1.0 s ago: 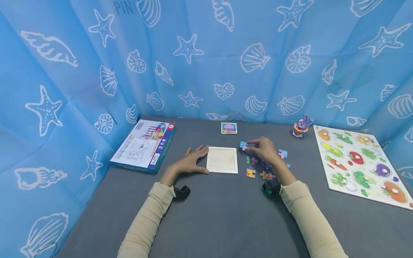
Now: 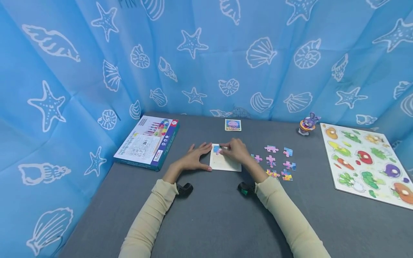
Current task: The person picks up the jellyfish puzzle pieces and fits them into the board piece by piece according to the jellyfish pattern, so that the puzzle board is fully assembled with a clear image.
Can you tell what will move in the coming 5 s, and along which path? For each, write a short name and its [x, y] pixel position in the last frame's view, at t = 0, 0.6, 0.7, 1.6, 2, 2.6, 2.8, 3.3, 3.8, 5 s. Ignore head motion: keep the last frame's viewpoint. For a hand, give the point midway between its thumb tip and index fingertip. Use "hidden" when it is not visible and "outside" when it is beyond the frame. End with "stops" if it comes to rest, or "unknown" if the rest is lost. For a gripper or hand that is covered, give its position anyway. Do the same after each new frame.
pink edge puzzle piece: [272, 149] [272, 149] [272, 149] [271, 149] [271, 149] [239, 145] [227, 149] stops
right hand: [224, 148] [223, 148] [222, 148] [279, 147] [278, 149] [246, 145] [234, 149] [230, 150] [231, 149] [295, 151]

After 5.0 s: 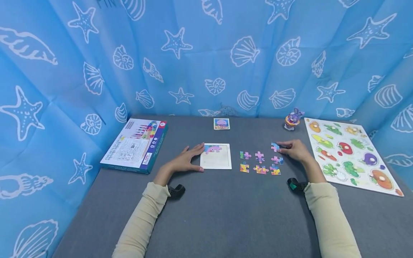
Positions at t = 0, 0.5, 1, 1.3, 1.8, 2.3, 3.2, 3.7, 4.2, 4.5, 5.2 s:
blue corner puzzle piece: [275, 147] [251, 143] [225, 149] stops
green and pink edge puzzle piece: [245, 155] [245, 155] hidden hidden hidden [245, 155] [210, 154] stops
right hand: [282, 147] [258, 143] [229, 148] [227, 149] [228, 149] [250, 154] [216, 153] [211, 154] [217, 150] [243, 146] [266, 157]

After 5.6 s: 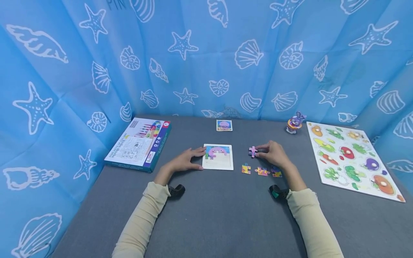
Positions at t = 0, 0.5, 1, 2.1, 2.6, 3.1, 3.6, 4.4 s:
pink cross-shaped puzzle piece: [253, 151] [218, 155] stops
pink and blue edge puzzle piece: [279, 162] [279, 162] [279, 162] [279, 162] [279, 162] [279, 162] [278, 162] [264, 154]
right hand: [260, 152] [226, 155] [220, 156] [220, 157] [221, 156] [228, 151] [283, 159] [270, 155]

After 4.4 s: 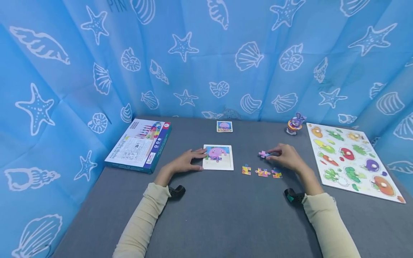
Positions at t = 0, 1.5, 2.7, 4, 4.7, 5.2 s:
pink and blue edge puzzle piece: [265, 155] [226, 156] stops
yellow corner puzzle piece: [247, 170] [247, 170] [246, 170] [210, 163] stops
right hand: [270, 156] [231, 156] [252, 170] [215, 162] [216, 160] [262, 165]

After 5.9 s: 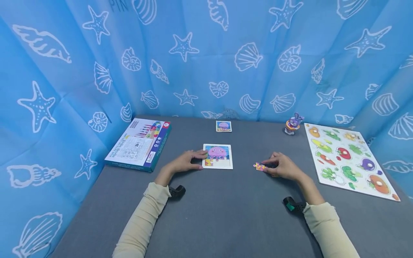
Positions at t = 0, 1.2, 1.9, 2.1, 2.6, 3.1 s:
orange and pink edge puzzle piece: [260, 167] [217, 161] stops
right hand: [266, 168] [221, 163] [220, 164] [220, 164] [229, 158] [271, 171]

